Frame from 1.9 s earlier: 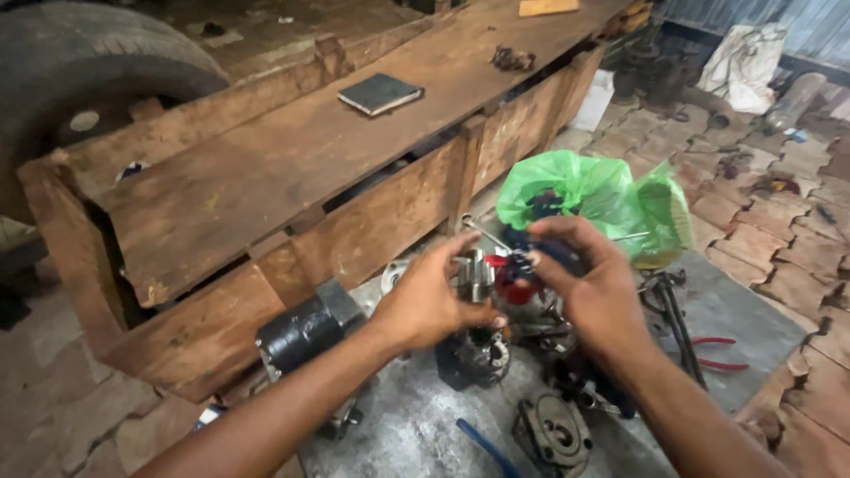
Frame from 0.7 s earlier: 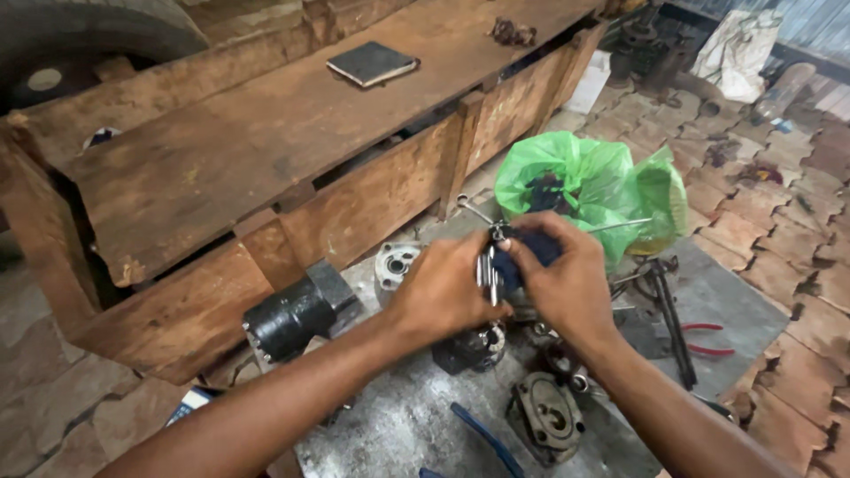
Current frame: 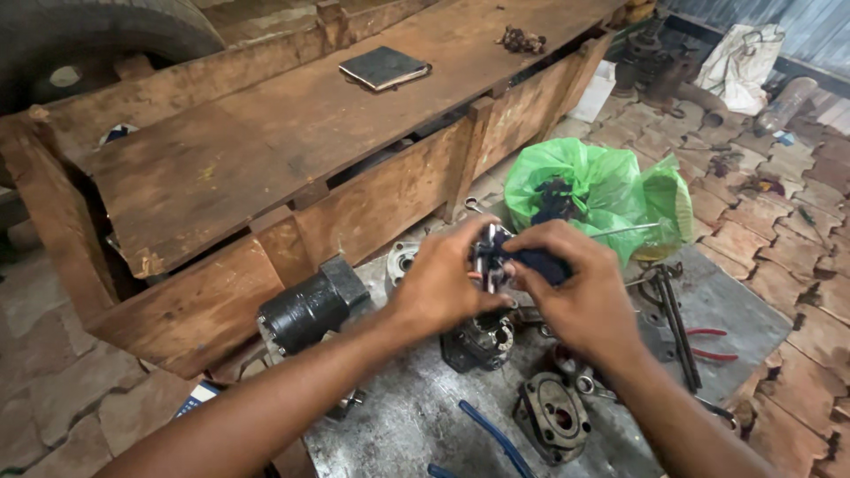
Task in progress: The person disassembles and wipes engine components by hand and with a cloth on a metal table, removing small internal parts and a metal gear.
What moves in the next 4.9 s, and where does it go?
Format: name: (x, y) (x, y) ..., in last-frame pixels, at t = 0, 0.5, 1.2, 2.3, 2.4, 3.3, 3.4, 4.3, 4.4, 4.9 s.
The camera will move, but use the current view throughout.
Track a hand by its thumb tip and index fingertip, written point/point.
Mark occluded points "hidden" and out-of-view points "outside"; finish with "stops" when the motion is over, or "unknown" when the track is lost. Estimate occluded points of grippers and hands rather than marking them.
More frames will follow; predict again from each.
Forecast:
steel gear with shaft: (489, 259) (493, 254) (484, 249) (482, 256) (475, 243) (488, 247) (489, 251) (492, 246) (486, 245) (493, 250)
dark blue cloth: (534, 263) (567, 240) (571, 227) (524, 270) (521, 273) (541, 262) (542, 261) (564, 239) (534, 273) (581, 221)
left hand: (512, 304)/(498, 221) (518, 309)/(507, 214) (505, 293)/(494, 211) (498, 292)/(494, 209) (498, 286)/(487, 203) (514, 302)/(507, 203) (510, 303)/(507, 204) (509, 291)/(503, 200) (495, 280)/(500, 198) (505, 298)/(508, 202)
right hand: (514, 267)/(519, 243) (539, 241)/(546, 224) (563, 235)/(565, 216) (505, 255)/(509, 242) (498, 261)/(505, 247) (515, 254)/(522, 236) (515, 249)/(524, 235) (546, 235)/(560, 217) (512, 261)/(517, 250) (583, 208)/(588, 190)

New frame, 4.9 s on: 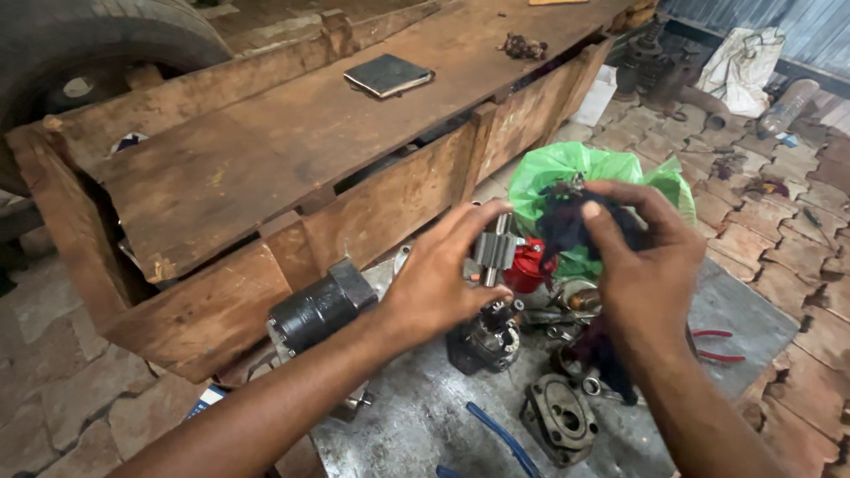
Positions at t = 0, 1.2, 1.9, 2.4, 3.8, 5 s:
dark blue cloth: (582, 222) (578, 239) (531, 271) (522, 273) (557, 261) (527, 278)
left hand: (508, 299)/(509, 203) (511, 297)/(503, 212) (504, 280)/(498, 203) (486, 279)/(495, 209) (522, 296)/(516, 212) (499, 287)/(488, 207)
right hand: (584, 209)/(588, 190) (569, 231)/(562, 217) (505, 258)/(512, 240) (508, 266)/(518, 256) (535, 247)/(536, 229) (509, 248)/(519, 242)

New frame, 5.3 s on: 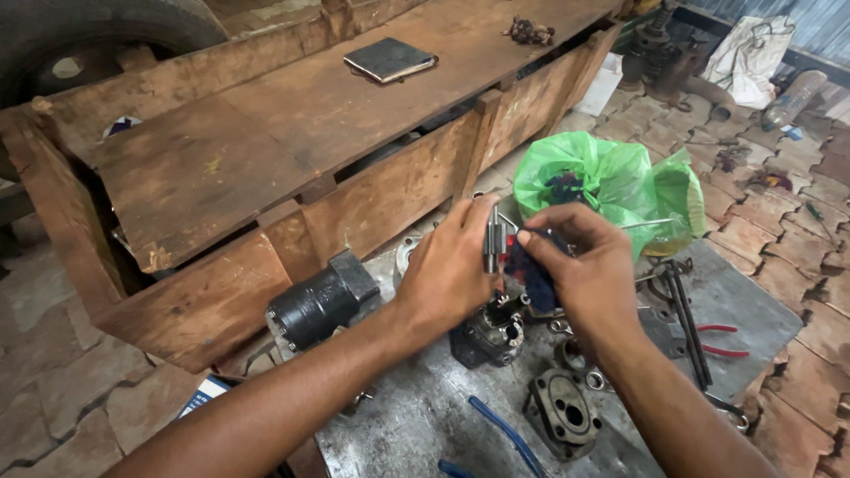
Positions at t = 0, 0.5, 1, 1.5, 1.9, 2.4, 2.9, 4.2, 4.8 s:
steel gear with shaft: (494, 239) (494, 241) (465, 223) (472, 230) (472, 227) (496, 244) (500, 256) (468, 251) (454, 285)
dark blue cloth: (535, 270) (528, 265) (493, 301) (505, 285) (579, 231) (553, 211) (540, 230) (568, 209) (469, 272)
left hand: (509, 280)/(492, 191) (505, 280)/(495, 195) (469, 246)/(458, 177) (476, 258)/(474, 187) (492, 265)/(479, 191) (514, 289)/(500, 210) (518, 301)/(514, 213) (398, 231)/(470, 220) (399, 272)/(464, 250)
right hand: (524, 240)/(530, 230) (516, 228)/(521, 218) (480, 278)/(473, 225) (492, 267)/(481, 214) (597, 230)/(586, 198) (553, 234)/(555, 201) (524, 226)/(528, 214) (557, 220)/(563, 206) (459, 281)/(471, 263)

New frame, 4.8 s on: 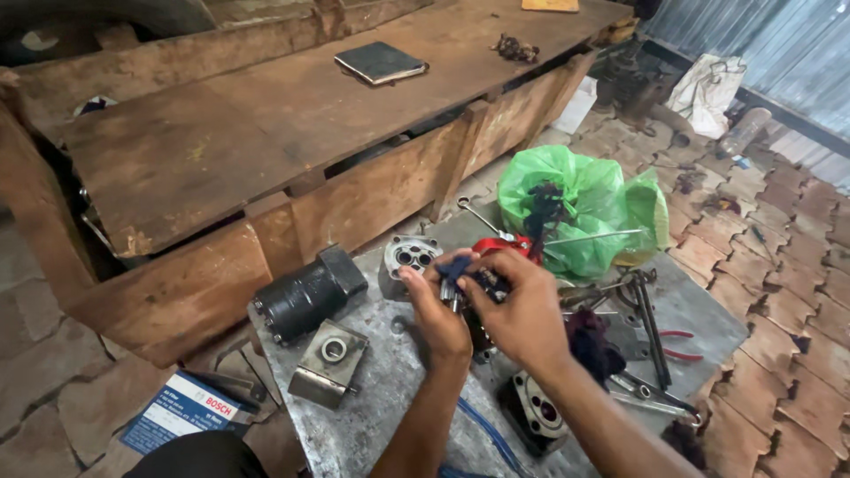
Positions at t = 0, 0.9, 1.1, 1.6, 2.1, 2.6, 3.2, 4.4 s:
steel gear with shaft: (450, 288) (453, 293) (451, 292) (446, 285) (444, 284) (435, 281) (430, 285) (428, 282)
dark blue cloth: (470, 275) (468, 283) (461, 289) (476, 289) (498, 258) (454, 306) (451, 291) (450, 304)
left hand: (398, 272)/(461, 255) (402, 278)/(464, 265) (392, 275)/(462, 263) (376, 268)/(452, 254) (378, 272)/(438, 254) (379, 268)/(435, 258) (381, 271)/(433, 261) (374, 267)/(425, 257)
right hand: (460, 283)/(472, 266) (464, 284)/(471, 271) (455, 299)/(461, 286) (468, 296)/(470, 285) (486, 275)/(492, 241) (440, 314)/(452, 303) (439, 293)/(447, 286) (442, 300)/(452, 290)

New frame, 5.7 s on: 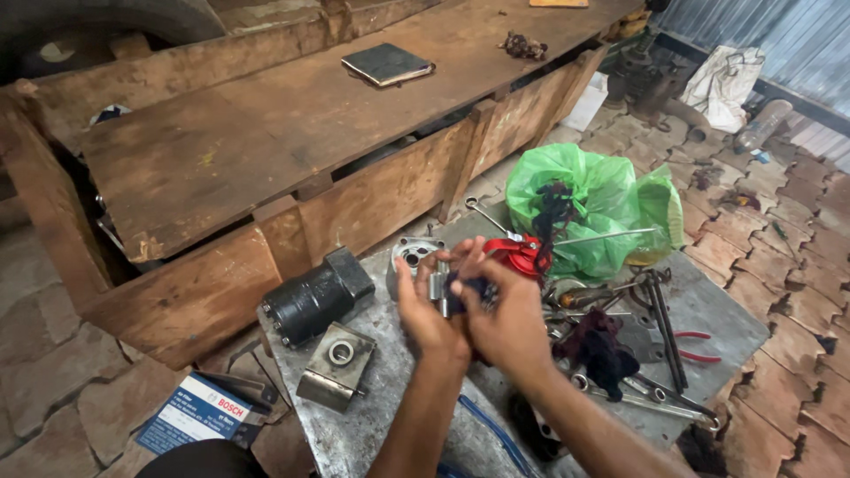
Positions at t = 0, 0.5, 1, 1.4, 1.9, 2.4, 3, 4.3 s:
dark blue cloth: (469, 291) (478, 286) (514, 272) (493, 287) (491, 294) (481, 306) (481, 301) (509, 275)
left hand: (395, 261)/(441, 259) (401, 265)/(447, 264) (422, 252)/(448, 251) (424, 255)/(453, 252) (423, 256)/(450, 254) (417, 258)/(450, 257) (417, 256)/(453, 257) (436, 261)/(449, 252)
right hand: (457, 286)/(463, 271) (464, 282)/(471, 270) (516, 267)/(519, 247) (480, 289)/(481, 279) (469, 292)/(474, 285) (467, 302)/(469, 298) (469, 296)/(473, 291) (488, 278)/(492, 254)

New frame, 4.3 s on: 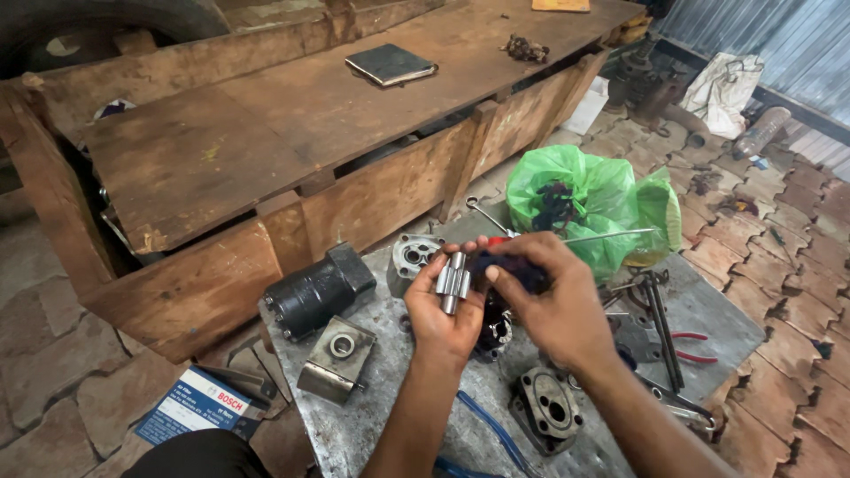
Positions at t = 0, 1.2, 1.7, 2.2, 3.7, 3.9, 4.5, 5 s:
dark blue cloth: (513, 272) (468, 282) (473, 286) (523, 295) (550, 243) (464, 298) (474, 350) (537, 264)
left hand: (439, 258)/(453, 249) (437, 267)/(447, 255) (440, 268)/(452, 253) (436, 256)/(459, 246) (404, 259)/(461, 247) (396, 261)/(454, 254) (394, 254)/(448, 247) (399, 247)/(453, 247)
right hand: (492, 274)/(496, 251) (462, 276)/(466, 265) (464, 286)/(469, 273) (521, 285)/(506, 272) (538, 245)/(545, 238) (460, 301)/(470, 290) (475, 352)/(477, 336) (526, 287)/(521, 278)

